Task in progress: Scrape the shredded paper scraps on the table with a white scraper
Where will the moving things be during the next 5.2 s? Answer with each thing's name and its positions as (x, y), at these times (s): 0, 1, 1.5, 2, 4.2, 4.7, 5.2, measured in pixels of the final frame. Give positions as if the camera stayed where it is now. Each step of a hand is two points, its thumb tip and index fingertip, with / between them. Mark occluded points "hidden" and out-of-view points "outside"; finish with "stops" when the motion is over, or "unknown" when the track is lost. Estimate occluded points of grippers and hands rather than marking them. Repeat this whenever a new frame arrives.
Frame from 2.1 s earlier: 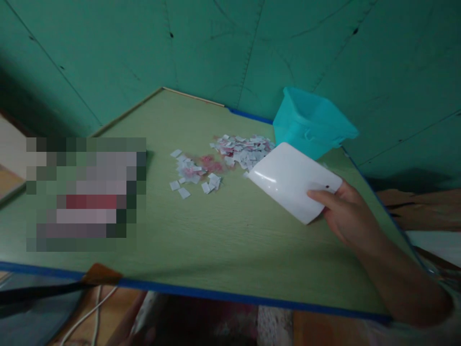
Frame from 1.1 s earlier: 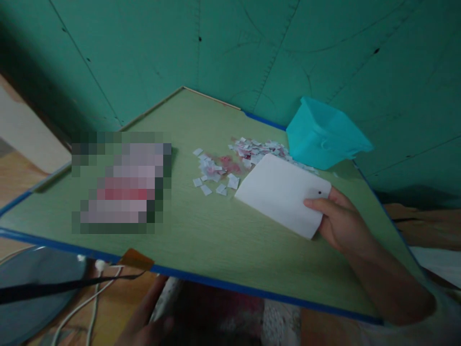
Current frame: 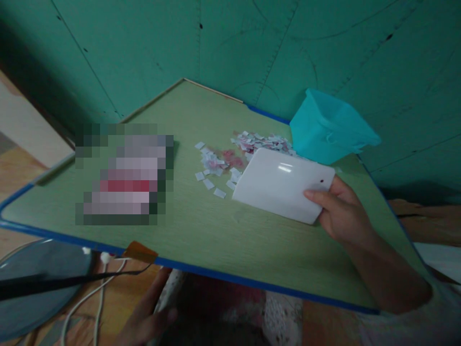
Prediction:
white plastic scraper: (283, 185) (257, 220) (255, 235) (259, 243) hidden (319, 180) (326, 171)
small white paper scrap: hidden hidden hidden hidden (256, 187) (256, 187) (266, 174)
right hand: (303, 189)/(302, 171) (283, 231)/(272, 215) (286, 248)/(274, 230) (287, 261)/(279, 243) unknown

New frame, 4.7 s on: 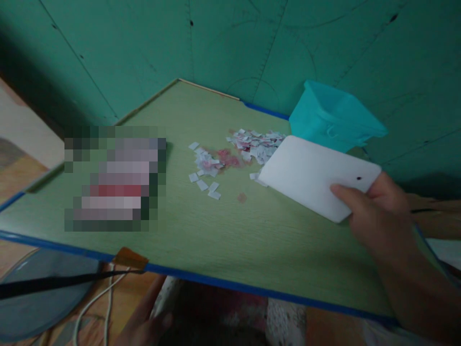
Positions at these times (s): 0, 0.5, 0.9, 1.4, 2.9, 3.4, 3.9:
white plastic scraper: (319, 177) (326, 166) (326, 176) (324, 179) (333, 202) (354, 180) (294, 183)
small white paper scrap: (254, 177) (265, 173) (263, 176) (257, 184) (265, 218) hidden hidden
right hand: (330, 183)/(334, 169) (332, 178)/(342, 163) (333, 182)/(339, 169) (334, 185)/(337, 172) (357, 193)/(352, 184) (360, 184)/(360, 171) (310, 190)/(309, 174)

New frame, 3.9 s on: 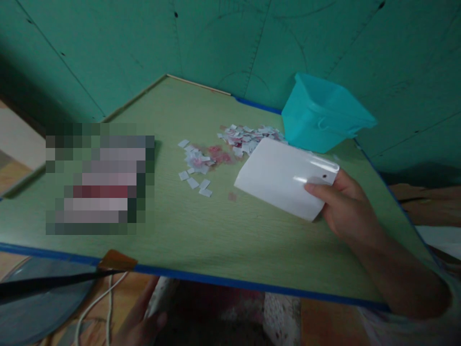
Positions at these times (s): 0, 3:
white plastic scraper: (287, 178) (272, 249)
small pink paper scrap: (232, 196) (218, 277)
right hand: (302, 183)/(301, 168) (290, 261)/(306, 262)

